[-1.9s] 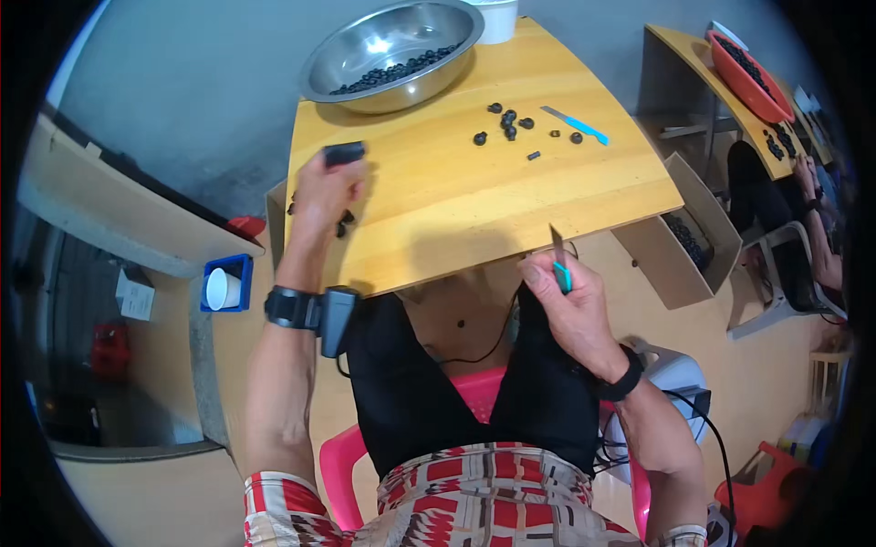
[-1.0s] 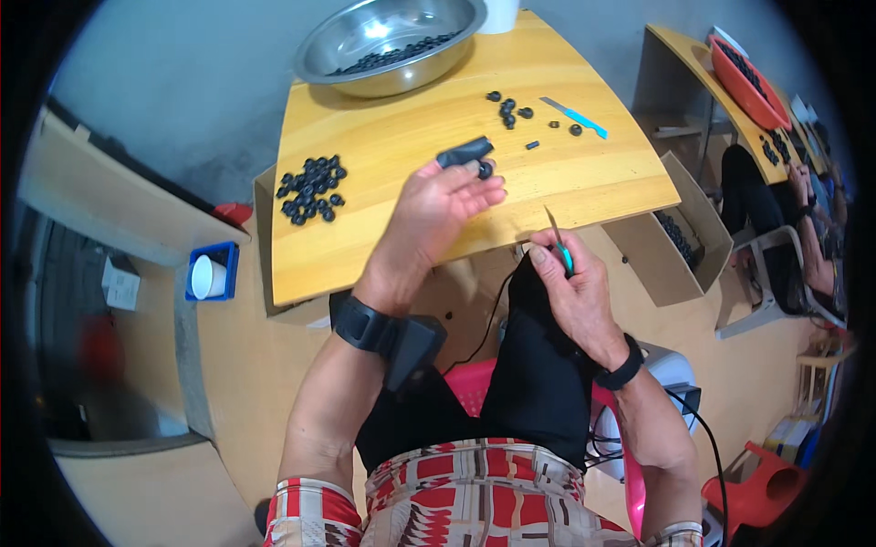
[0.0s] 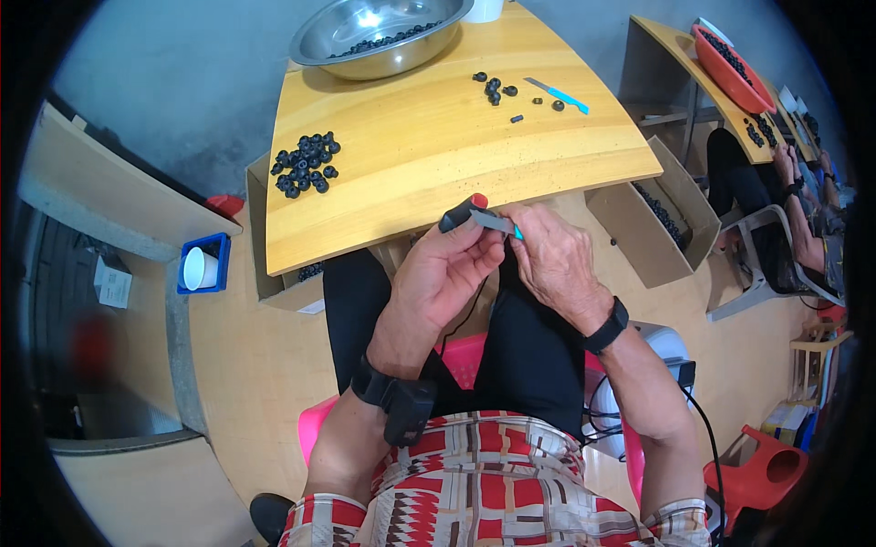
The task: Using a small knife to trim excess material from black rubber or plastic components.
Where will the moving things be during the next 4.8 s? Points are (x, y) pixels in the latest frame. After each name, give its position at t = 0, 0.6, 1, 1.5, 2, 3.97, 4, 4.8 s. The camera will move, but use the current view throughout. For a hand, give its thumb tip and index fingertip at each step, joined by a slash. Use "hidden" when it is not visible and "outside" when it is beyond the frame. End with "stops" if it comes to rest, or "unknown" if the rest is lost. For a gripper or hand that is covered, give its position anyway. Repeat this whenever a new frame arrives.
small knife with teal handle: (504, 226) (501, 236) (528, 219) (527, 235) (508, 235) (515, 230) (514, 229) (504, 236)
small black rubber part: (489, 216) (479, 228) (476, 229) (479, 231) (476, 227) (485, 227) stops

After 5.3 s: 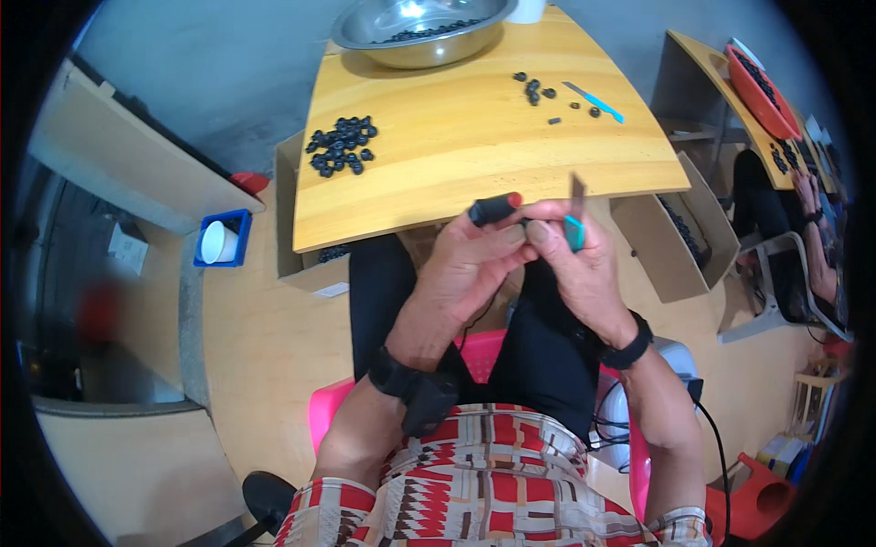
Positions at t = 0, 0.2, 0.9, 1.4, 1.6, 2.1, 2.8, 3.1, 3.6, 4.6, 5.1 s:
small knife with teal handle: (575, 215) (593, 204) (578, 215) (584, 209) (589, 214) (594, 207) (556, 210) (550, 213) (541, 218) (564, 234) (539, 224)
small black rubber part: (520, 77) (520, 77) (520, 77) (520, 77) (520, 77) (520, 98) (545, 190) (542, 197) (529, 204) (532, 214) (522, 206)
left hand: (511, 228)/(514, 198) (529, 229)/(534, 197) (334, 137)/(326, 135) (512, 98)/(505, 79) (523, 87)/(530, 73) (516, 106)/(512, 92) (526, 193)/(536, 169) (525, 200)/(535, 177) (516, 211)/(525, 189) (516, 206)/(527, 190) (503, 212)/(514, 182)
right hand: (537, 227)/(526, 213) (554, 220)/(540, 215) (545, 220)/(541, 220) (553, 211)/(550, 212) (561, 213)/(558, 212) (569, 209)/(564, 209) (560, 224)/(563, 201) (556, 228)/(558, 206) (548, 233)/(548, 214) (544, 234)/(535, 202) (545, 234)/(545, 213)

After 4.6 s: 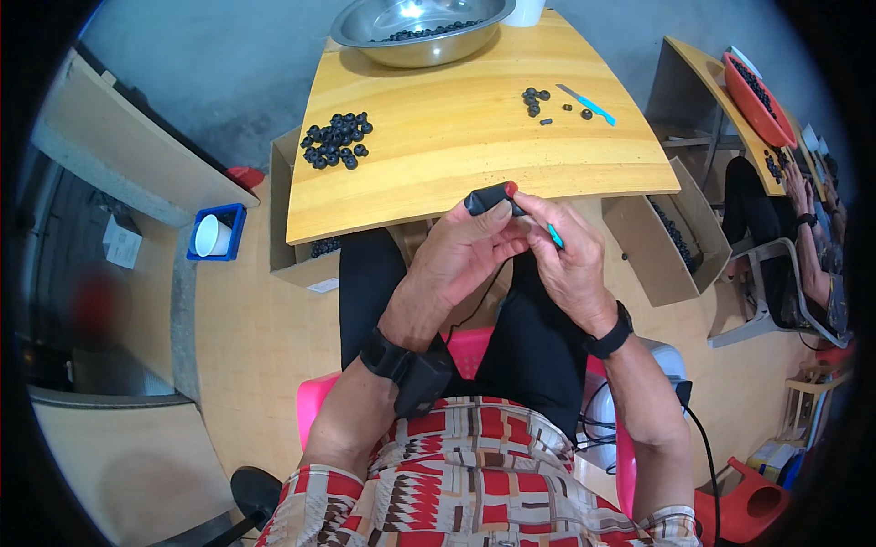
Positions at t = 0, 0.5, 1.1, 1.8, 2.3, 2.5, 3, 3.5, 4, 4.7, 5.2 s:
small knife with teal handle: (550, 230) (526, 220) (524, 220) (523, 224) (528, 221) (520, 227) (550, 211) (599, 186) (607, 188) (594, 189) (575, 199)
small black rubber part: (517, 208) (508, 200) (515, 204) (515, 212) (509, 223) (512, 217) (512, 219) (544, 202) (552, 196) (543, 208) (323, 171)
left hand: (502, 201)/(515, 186) (489, 206)/(502, 178) (493, 209)/(506, 188) (495, 214)/(507, 195) (489, 219)/(501, 202) (491, 218)/(502, 201) (491, 218)/(503, 201) (527, 197)/(536, 188) (533, 191)/(543, 181) (534, 210)/(539, 194) (324, 160)/(320, 156)
right hand: (530, 229)/(522, 198) (531, 230)/(531, 209) (534, 228)/(535, 209) (533, 229)/(531, 209) (538, 226)/(536, 207) (534, 230)/(530, 210) (542, 219)/(540, 199) (557, 197)/(545, 191) (564, 198)/(556, 186) (548, 201)/(543, 203) (536, 206)/(540, 216)

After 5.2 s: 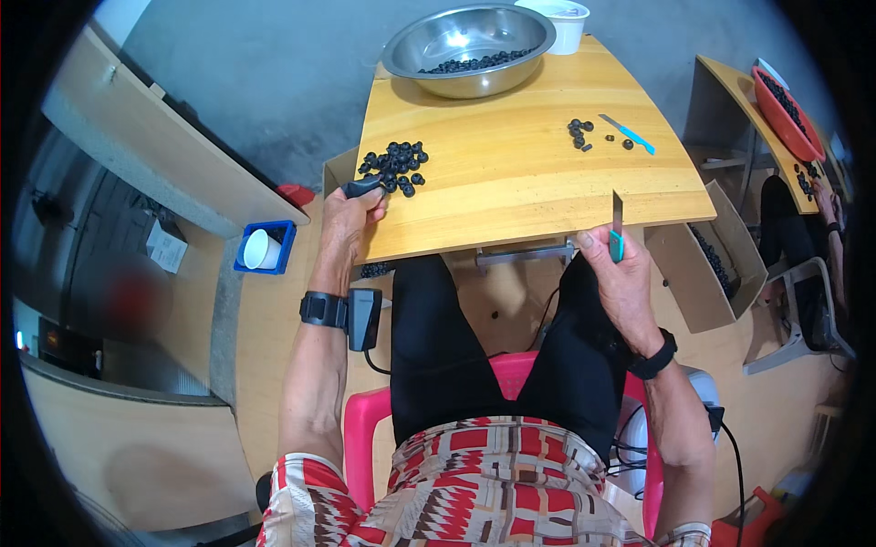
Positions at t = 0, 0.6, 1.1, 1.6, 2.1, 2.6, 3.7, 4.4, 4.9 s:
small knife with teal handle: (617, 230) (617, 228) (635, 224) (629, 221) (614, 229) (581, 244) (611, 237) (605, 242) (576, 251)
small black rubber part: (579, 142) (579, 142) (573, 140) (569, 139) (557, 175) (565, 224) (567, 238) (557, 237) (560, 240)
left hand: (383, 185)/(379, 181) (402, 161)/(397, 151) (589, 149)/(581, 134) (551, 148)/(544, 140) (541, 176)/(546, 164) (551, 228)/(559, 206) (552, 239)/(560, 224) (540, 235)/(551, 220) (543, 241)/(556, 221)
right hand: (582, 236)/(585, 245) (585, 235)/(586, 244) (604, 225)/(603, 238) (598, 223)/(598, 234) (591, 233)/(595, 241) (586, 254)/(589, 240) (596, 238)/(598, 228) (584, 245)/(583, 229) (584, 255)/(581, 236)

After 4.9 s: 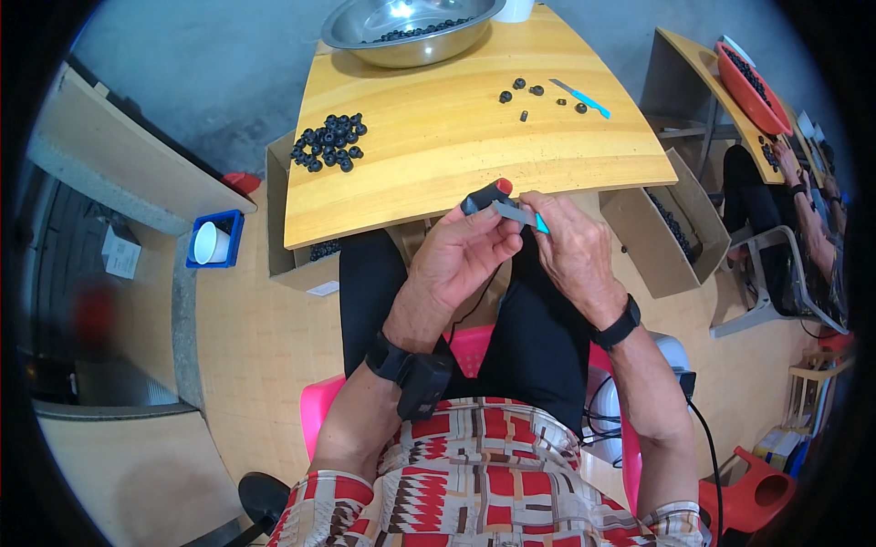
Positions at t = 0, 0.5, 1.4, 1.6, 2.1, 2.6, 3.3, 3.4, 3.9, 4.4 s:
small knife with teal handle: (527, 217) (524, 224) (575, 193) (566, 199) (548, 208) (562, 205) (555, 205) (535, 210) (528, 216) (521, 218)
small black rubber part: (506, 205) (503, 211) (487, 200) hidden hidden hidden hidden hidden hidden hidden
small black rubber part: (505, 97) (505, 97) (505, 97) (505, 97) (505, 97) (507, 122) (509, 165) (514, 182) (512, 201) (505, 209)
left hand: (489, 208)/(503, 187) (486, 214)/(501, 193) (473, 199)/(473, 179) (331, 146)/(326, 139) (342, 124)/(335, 115) (505, 104)/(498, 88) (499, 168)/(505, 144) (499, 182)/(507, 158) (497, 200)/(512, 184) (489, 205)/(502, 200)
right hand: (535, 222)/(531, 201) (533, 222)/(527, 204) (536, 203)/(531, 202) (532, 206)/(528, 206) (518, 218)/(516, 220) (536, 208)/(532, 204) (545, 202)/(546, 195) (539, 214)/(539, 202) (538, 220)/(537, 203) (533, 223)/(529, 208)

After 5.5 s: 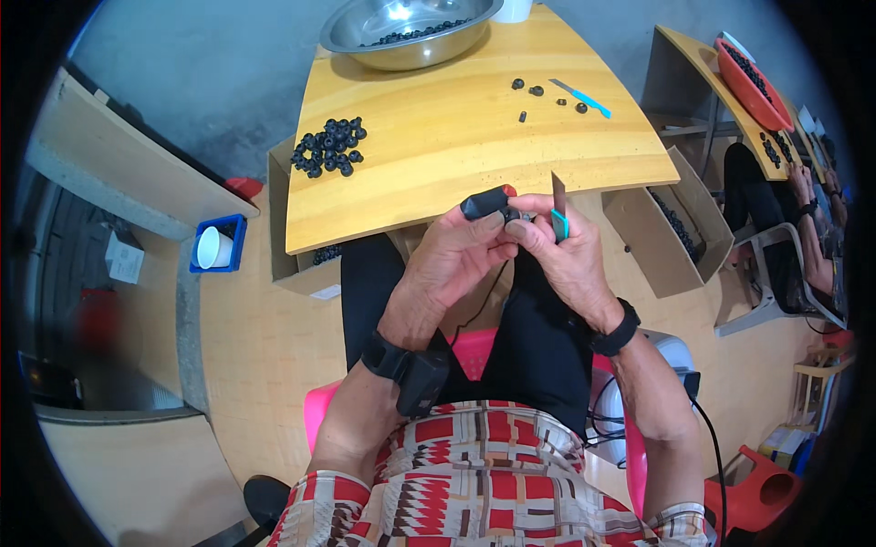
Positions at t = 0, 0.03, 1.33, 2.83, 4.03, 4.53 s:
small knife with teal handle: (560, 209) (560, 209) (534, 212) (557, 206) (561, 206) (528, 215)
small black rubber part: (517, 83) (517, 83) (517, 83) (517, 83) (500, 151) (510, 197)
left hand: (489, 209)/(504, 193) (490, 210)/(505, 194) (488, 226)/(503, 206) (432, 110)/(430, 101) (493, 156)/(500, 136) (494, 197)/(507, 179)
right hand: (515, 230)/(514, 211) (515, 229)/(514, 211) (539, 217)/(536, 202) (524, 210)/(520, 216) (546, 200)/(548, 193) (536, 221)/(534, 202)

